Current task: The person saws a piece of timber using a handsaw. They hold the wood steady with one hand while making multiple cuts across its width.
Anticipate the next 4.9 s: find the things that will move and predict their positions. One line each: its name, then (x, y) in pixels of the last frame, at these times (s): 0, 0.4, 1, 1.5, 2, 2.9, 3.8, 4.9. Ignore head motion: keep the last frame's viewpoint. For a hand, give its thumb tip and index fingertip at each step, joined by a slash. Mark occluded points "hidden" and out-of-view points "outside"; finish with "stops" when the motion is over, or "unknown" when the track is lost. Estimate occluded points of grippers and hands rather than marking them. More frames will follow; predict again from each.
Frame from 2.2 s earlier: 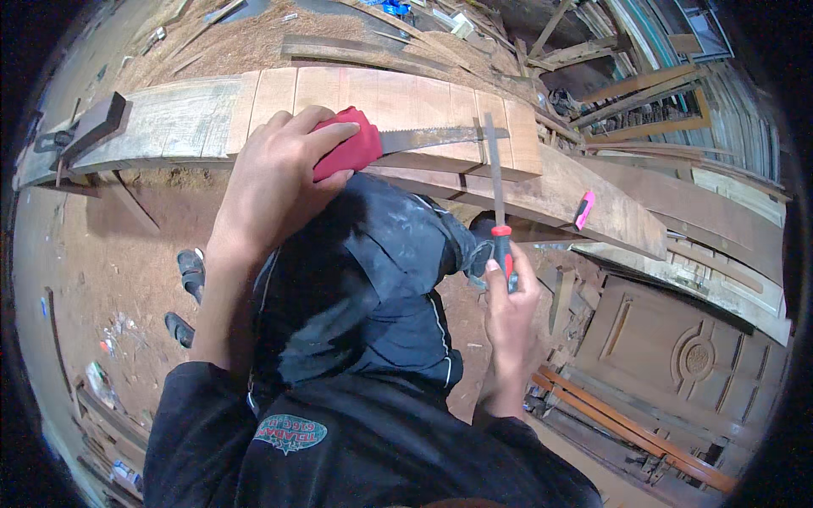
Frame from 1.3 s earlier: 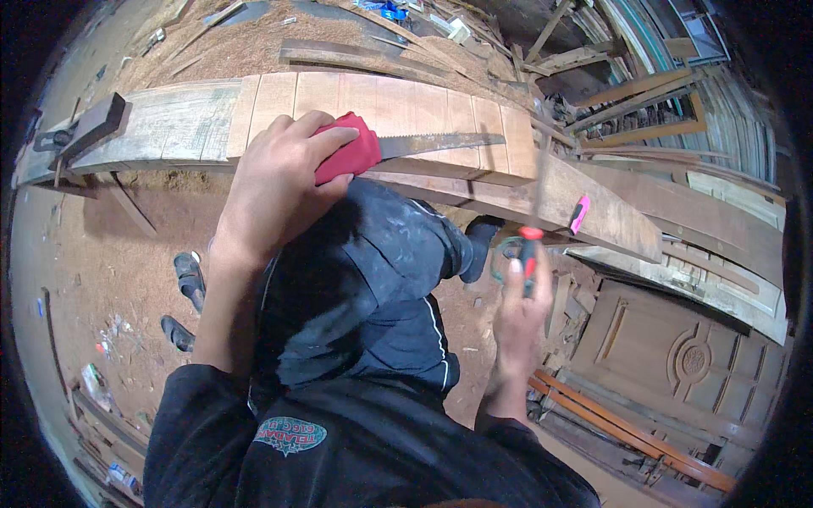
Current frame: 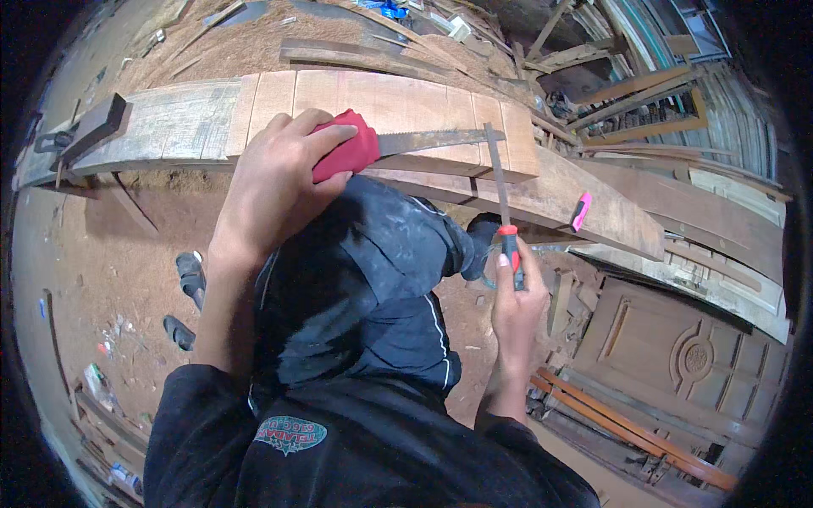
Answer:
handsaw with red cloth-wrapped handle: (395, 144) (396, 144) (395, 143) (395, 144) (395, 144) (339, 101) stops
metal file with red and black handle: (503, 210) (545, 209) (500, 208) (553, 205) (547, 201) (463, 190) (454, 167) (522, 231)
left hand: (336, 175)/(346, 132) (337, 176)/(346, 132) (336, 175)/(348, 132) (337, 175)/(347, 132) (337, 176)/(347, 133) (302, 143)/(286, 105) (308, 147)/(290, 109) (299, 147)/(284, 107)
right hand: (504, 257)/(515, 236) (523, 263)/(538, 241) (504, 260)/(520, 237) (533, 264)/(550, 241) (530, 261)/(543, 239) (466, 258)/(486, 213) (445, 229)/(464, 183) (504, 285)/(531, 253)

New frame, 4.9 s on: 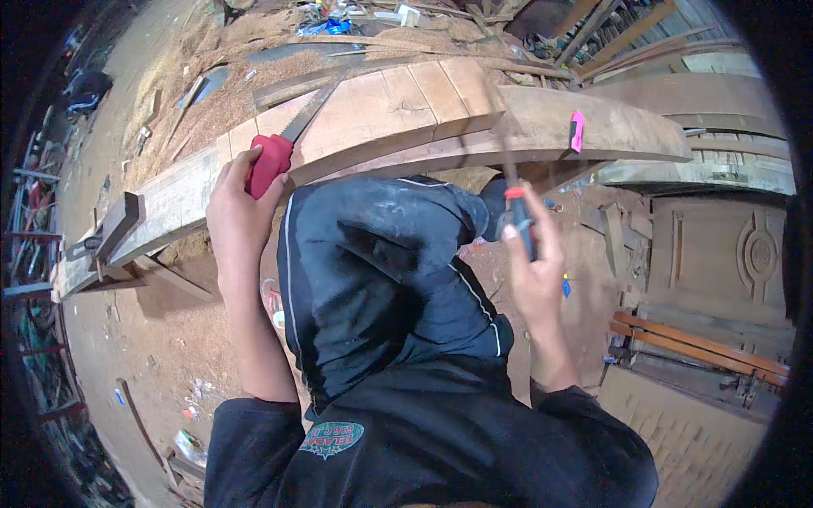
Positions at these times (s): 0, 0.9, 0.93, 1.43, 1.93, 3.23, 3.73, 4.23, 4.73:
handsaw with red cloth-wrapped handle: (295, 127) (295, 129) (295, 129) (292, 132) (293, 119) (407, 152) (417, 197) (379, 152) (384, 162)
metal file with red and black handle: (509, 170) (534, 168) (526, 171) (533, 166) (531, 129) (525, 127) stops
left hand: (280, 176)/(257, 150) (281, 177)/(257, 155) (281, 177)/(258, 155) (282, 178)/(257, 153) (281, 178)/(248, 154) (341, 217)/(396, 212) (364, 246)/(406, 270) (343, 220)/(384, 226) (337, 221)/(364, 219)
right hand: (507, 228)/(522, 187) (538, 194)/(514, 197) (537, 193)/(513, 197) (543, 197)/(519, 203) (543, 163)/(546, 165) (425, 235)/(394, 198) (381, 291)/(343, 249) (357, 229)/(369, 207) (360, 262)/(364, 205)

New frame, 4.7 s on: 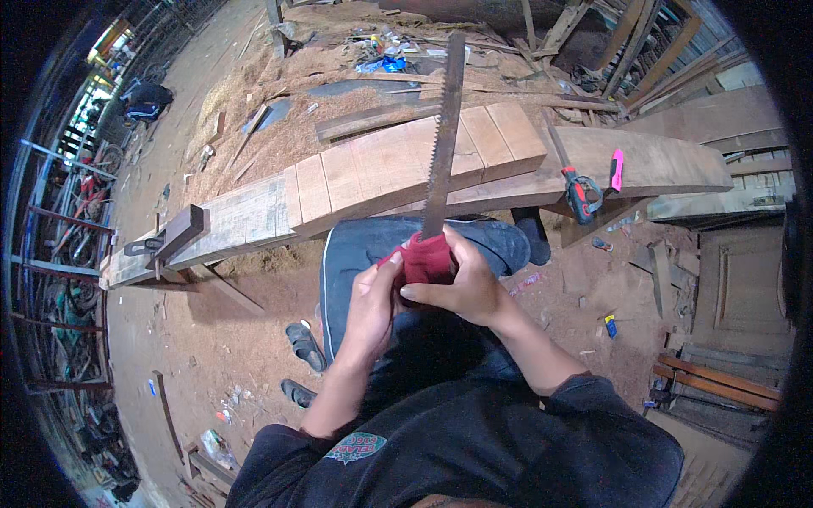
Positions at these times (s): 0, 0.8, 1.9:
handsaw with red cloth-wrapped handle: (437, 201) (533, 246) (480, 180)
left hand: (393, 252)/(417, 252) (455, 276)/(474, 294) (418, 196)/(376, 128)
right hand: (411, 291)/(417, 239) (495, 273)/(483, 267) (491, 203)/(492, 162)

